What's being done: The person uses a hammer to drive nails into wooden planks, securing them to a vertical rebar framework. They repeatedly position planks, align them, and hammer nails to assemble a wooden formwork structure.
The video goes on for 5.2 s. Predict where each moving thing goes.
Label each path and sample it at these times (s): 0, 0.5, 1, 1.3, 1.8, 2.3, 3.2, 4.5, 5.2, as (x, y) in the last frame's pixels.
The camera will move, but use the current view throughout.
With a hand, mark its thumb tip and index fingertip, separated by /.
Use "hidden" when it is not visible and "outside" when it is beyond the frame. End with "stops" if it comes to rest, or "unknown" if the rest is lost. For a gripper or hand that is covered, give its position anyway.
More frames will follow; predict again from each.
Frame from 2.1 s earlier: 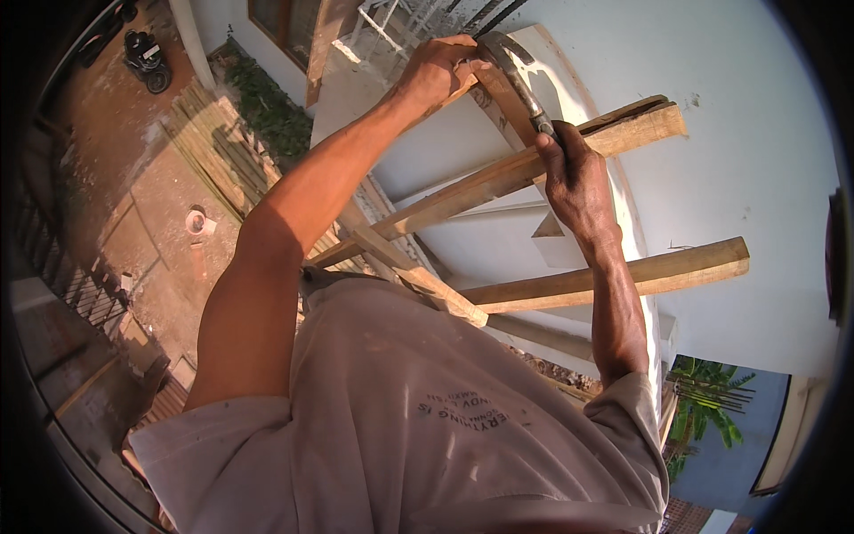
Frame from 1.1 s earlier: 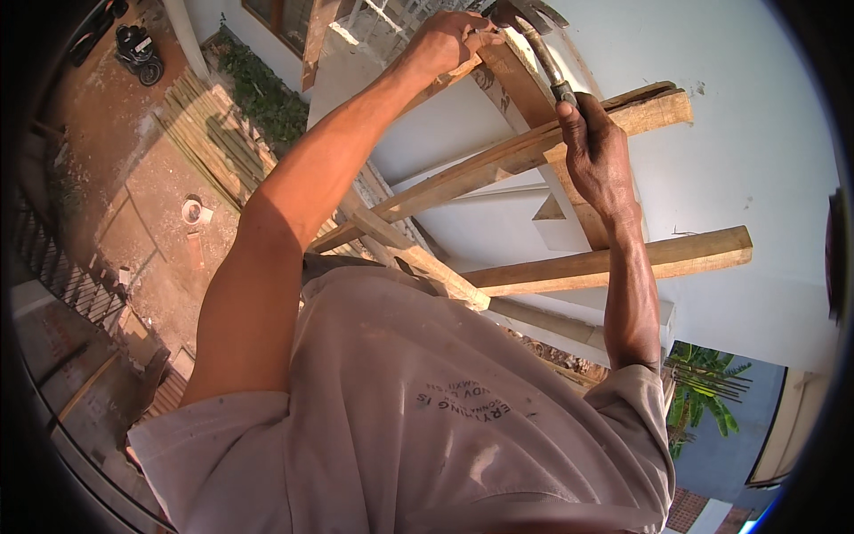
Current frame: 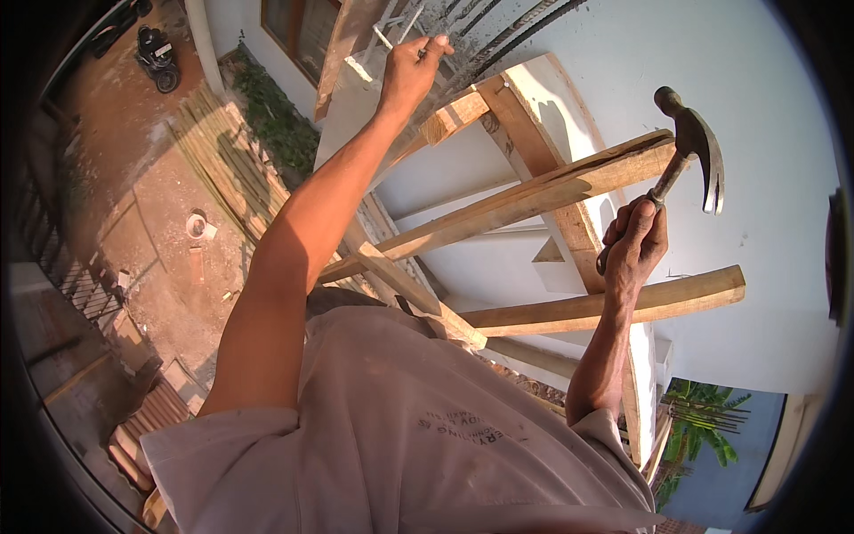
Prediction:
claw hammer with black grip: (666, 180) (656, 63) (505, 49) (508, 51) (505, 34) (508, 41) (513, 48) (630, 95) (548, 162)
small bunch of nails: (422, 53) (432, 89) (442, 127) (448, 150) (453, 164) (453, 165) (452, 166) (455, 159) (454, 157)
left hand: (456, 41)/(454, 59) (435, 61)/(433, 83) (449, 108)/(444, 116) (449, 120)/(436, 111) (443, 133)/(435, 118) (443, 135)/(437, 122) (447, 138)/(438, 121) (447, 133)/(437, 115) (447, 130)/(438, 113)
right hand: (648, 197)/(629, 208) (654, 91)/(651, 95) (533, 46)/(533, 54) (536, 51)/(535, 61) (535, 37)/(538, 45) (533, 43)/(532, 44) (536, 44)/(547, 50) (608, 149)/(593, 160) (540, 197)/(510, 215)

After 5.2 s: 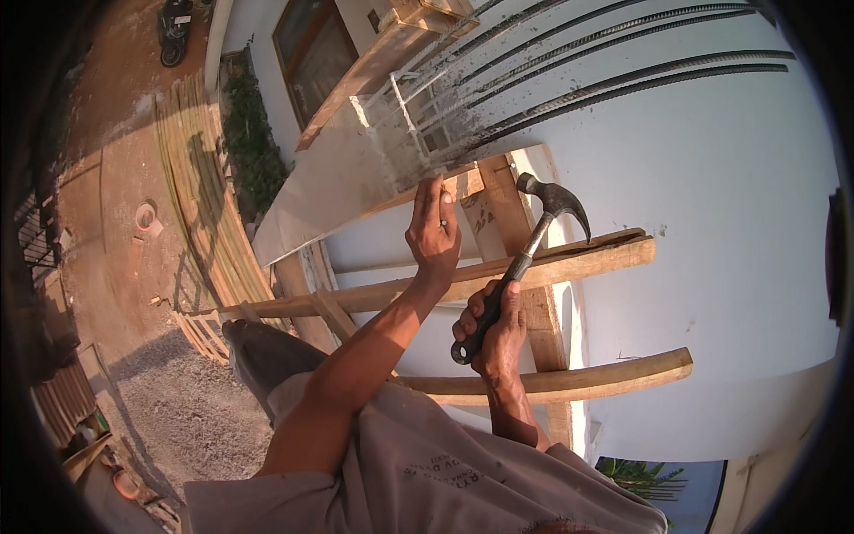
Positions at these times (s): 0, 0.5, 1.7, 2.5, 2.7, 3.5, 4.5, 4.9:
claw hammer with black grip: (532, 244) (511, 238) (551, 213) (551, 212) (597, 200) (637, 187) (552, 214) (539, 218)
right hand: (519, 275)/(486, 288) (509, 264)/(470, 270) (557, 264)/(558, 265) (563, 260)/(567, 261) (577, 261)/(569, 264) (607, 261)/(585, 264) (552, 263)/(532, 282) (548, 263)/(550, 286)

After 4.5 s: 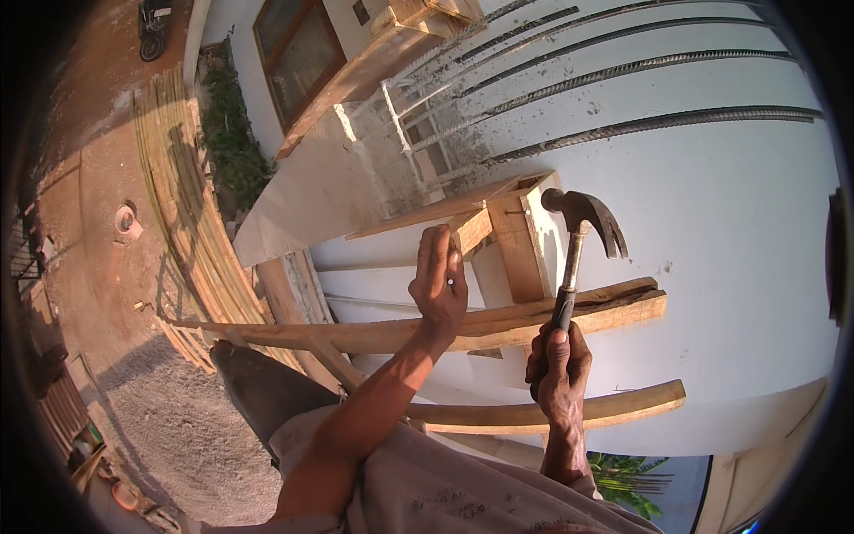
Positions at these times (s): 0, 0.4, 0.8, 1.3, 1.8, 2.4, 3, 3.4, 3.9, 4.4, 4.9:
claw hammer with black grip: (570, 271) (556, 276) (773, 455) hidden (652, 290) (557, 286) (554, 287) (747, 355) (676, 287) (599, 267) (537, 275)
left hand: (454, 249)/(445, 225) (454, 249)/(447, 225) (455, 249)/(447, 225) (453, 247)/(446, 221) (454, 247)/(449, 224) (459, 249)/(447, 227) (454, 270)/(437, 237) (450, 256)/(441, 230) stops
right hand: (569, 330)/(543, 338) (566, 332)/(562, 344) (688, 441)/(673, 373) (727, 449)/(714, 380) (604, 344)/(571, 338) (541, 335)/(515, 353) (533, 335)/(508, 349) (683, 407)/(643, 360) (635, 363)/(591, 356) (580, 336)/(543, 349) (530, 335)/(506, 358)

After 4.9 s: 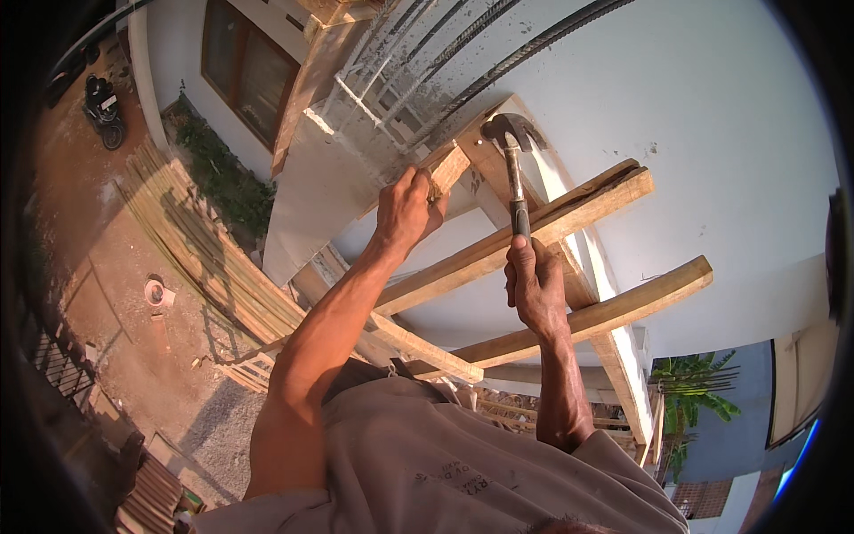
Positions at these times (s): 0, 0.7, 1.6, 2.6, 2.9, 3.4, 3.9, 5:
claw hammer with black grip: (516, 187) (772, 223) (610, 142) (574, 189) (558, 235) (458, 340) (417, 338) (401, 347)
left hand: (444, 194)/(430, 180) (444, 194)/(427, 183) (443, 193)/(427, 184) (444, 194)/(428, 184) (443, 194)/(424, 185) (453, 188)/(432, 161) (487, 111)/(456, 109) (470, 99)/(447, 115)
right hand: (526, 240)/(516, 270) (682, 272)/(631, 227) (580, 234)/(554, 244) (521, 225)/(518, 242) (532, 277)/(525, 295) (447, 351)/(452, 349) (416, 354)/(422, 353) (405, 374)/(410, 358)

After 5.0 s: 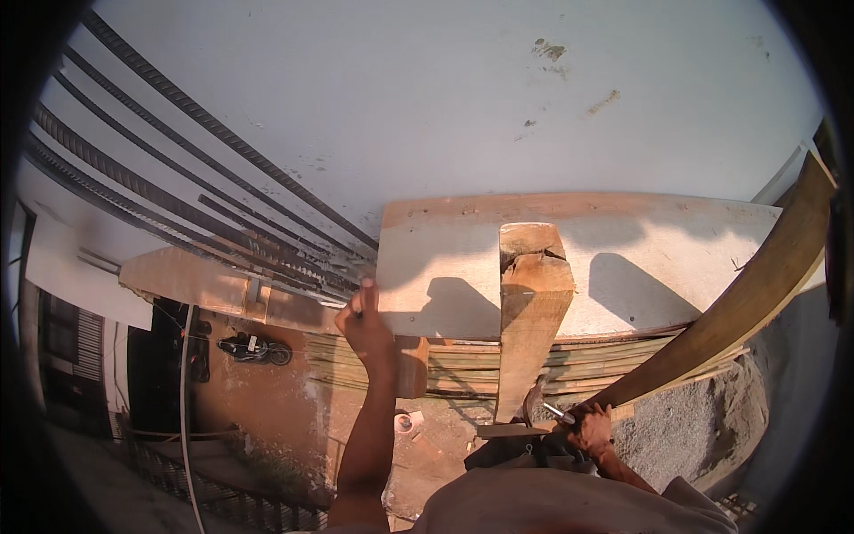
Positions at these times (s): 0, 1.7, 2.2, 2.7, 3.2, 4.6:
claw hammer with black grip: (555, 413) (534, 415) (544, 416) (564, 404) (558, 402) (571, 457)
small bunch of nails: hidden hidden (482, 393) (500, 378) (492, 369) (393, 395)
left hand: (360, 283)/(376, 292) (480, 380)/(451, 362) (510, 378)/(495, 373) (523, 375)/(505, 380) (515, 368)/(502, 364) (379, 412)/(382, 375)
right hand: (567, 435)/(569, 416) (556, 429)/(558, 414) (567, 424)/(570, 411) (576, 417)/(577, 405) (566, 414)/(579, 407) (567, 463)/(574, 441)

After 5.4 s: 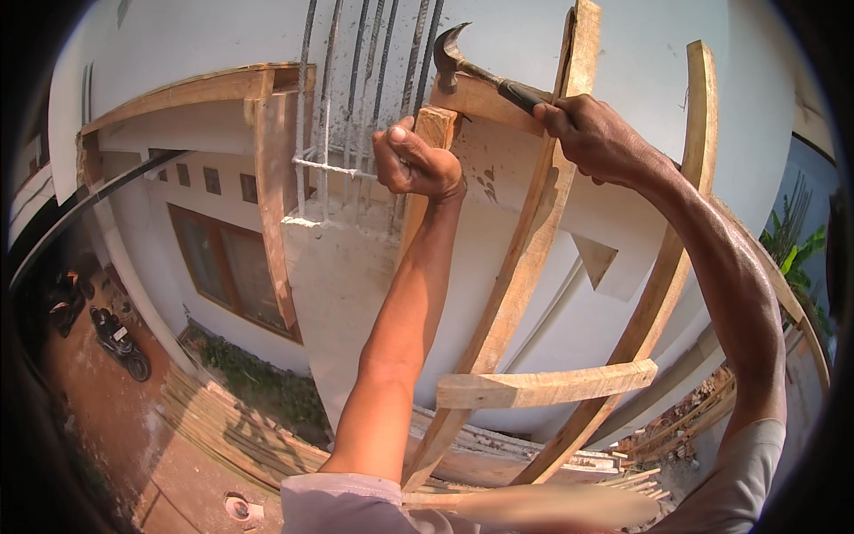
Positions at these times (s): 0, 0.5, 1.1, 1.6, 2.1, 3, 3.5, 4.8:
claw hammer with black grip: (494, 83) (481, 35) (491, 90) (696, 290) (637, 282) (417, 274) (435, 268) (560, 373)
small bunch of nails: hidden hidden hidden hidden (451, 262) (443, 306) hidden hidden
left hand: (390, 129)/(411, 127) (400, 125)/(420, 130) (393, 123)/(416, 126) (395, 150)/(429, 169) (437, 227)/(456, 229) (420, 267)/(428, 244) (413, 261)/(441, 265) (454, 101)/(441, 95)
right hand: (541, 99)/(560, 141) (536, 72)/(548, 111) (522, 101)/(547, 146) (679, 319)/(659, 325) (608, 324)/(615, 328) (459, 324)/(472, 312) (472, 319)/(478, 316) (562, 395)/(565, 383)

